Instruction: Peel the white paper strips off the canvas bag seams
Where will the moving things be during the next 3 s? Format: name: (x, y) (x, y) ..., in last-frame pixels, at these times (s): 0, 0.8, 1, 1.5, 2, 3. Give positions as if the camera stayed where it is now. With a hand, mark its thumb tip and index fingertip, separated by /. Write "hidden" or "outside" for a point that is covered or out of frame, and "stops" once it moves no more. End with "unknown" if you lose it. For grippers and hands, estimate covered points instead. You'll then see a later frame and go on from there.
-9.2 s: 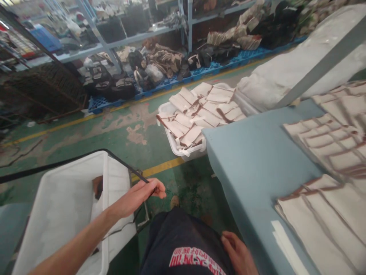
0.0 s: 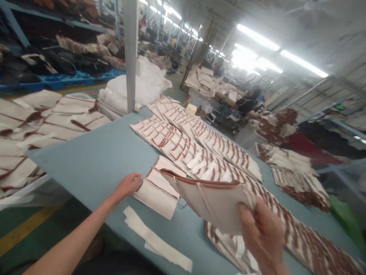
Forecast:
cream canvas bag with brown trim: (209, 202) outside outside outside outside outside
white paper strip: hidden (145, 249) (96, 256) outside outside outside
left hand: (147, 172)/(146, 172) (106, 273)/(113, 270) outside outside outside outside
right hand: (242, 202)/(239, 211) (165, 264)/outside outside outside unknown

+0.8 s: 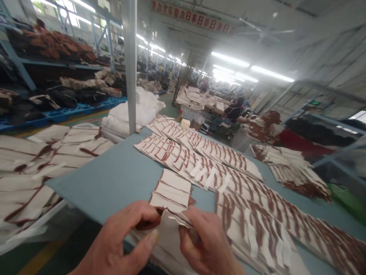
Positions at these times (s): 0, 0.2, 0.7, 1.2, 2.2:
cream canvas bag with brown trim: (169, 241) (134, 267) outside outside outside
white paper strip: (173, 218) (139, 235) outside outside outside
left hand: (154, 232)/(157, 230) (125, 258)/(130, 259) outside outside outside
right hand: (187, 226)/(178, 235) (151, 261)/(142, 267) outside outside outside

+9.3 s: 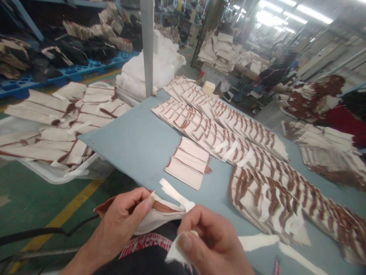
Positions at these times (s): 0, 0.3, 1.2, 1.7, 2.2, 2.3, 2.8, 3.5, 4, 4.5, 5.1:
cream canvas bag with brown trim: (150, 215) (142, 221) (145, 221) (146, 212) (147, 229) (146, 230) (144, 215) (146, 214) (142, 221) (142, 244) (150, 234)
white paper strip: (177, 251) (153, 226) (153, 211) (156, 213) (153, 217) (153, 217) (150, 213) (152, 213) (151, 217) (158, 256) (166, 245)
left hand: (154, 197)/(147, 218) (149, 199)/(146, 223) (150, 198)/(144, 223) (156, 215)/(156, 226) (151, 210)/(151, 229) (151, 210)/(151, 229) (146, 215)/(149, 222) (146, 218)/(151, 226) (143, 222)/(150, 236) (139, 224)/(143, 238) (153, 223)/(155, 231)
right hand: (176, 218)/(177, 233) (152, 218)/(155, 227) (159, 204)/(158, 213) (164, 209)/(159, 217) (159, 215)/(157, 220) (158, 215)/(156, 220) (157, 211)/(152, 218) (154, 214)/(154, 219) (145, 217)/(154, 216) (145, 224)/(148, 220) (154, 227)/(158, 216)

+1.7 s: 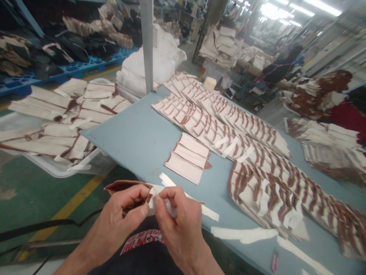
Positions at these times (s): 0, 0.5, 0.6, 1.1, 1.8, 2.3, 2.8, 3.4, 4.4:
cream canvas bag with brown trim: (143, 199) (144, 215) (143, 216) (142, 202) (143, 202) (139, 208) (140, 228) (147, 219) (143, 232)
white paper strip: (153, 200) (151, 204) (150, 204) (147, 200) (150, 201) (149, 205) (154, 238) (162, 230) (162, 230)
left hand: (153, 202)/(153, 212) (149, 197)/(149, 216) (148, 197)/(148, 216) (143, 203)/(147, 209) (144, 205)/(148, 213) (140, 209)/(147, 221) (136, 210)/(141, 223) (150, 210)/(153, 217) (148, 195)/(149, 208)
right hand: (160, 196)/(156, 204) (156, 202)/(154, 207) (155, 202)/(153, 207) (154, 199)/(150, 205) (152, 202)/(151, 207) (143, 204)/(152, 204) (141, 206)/(145, 207) (151, 213)/(155, 203) unknown

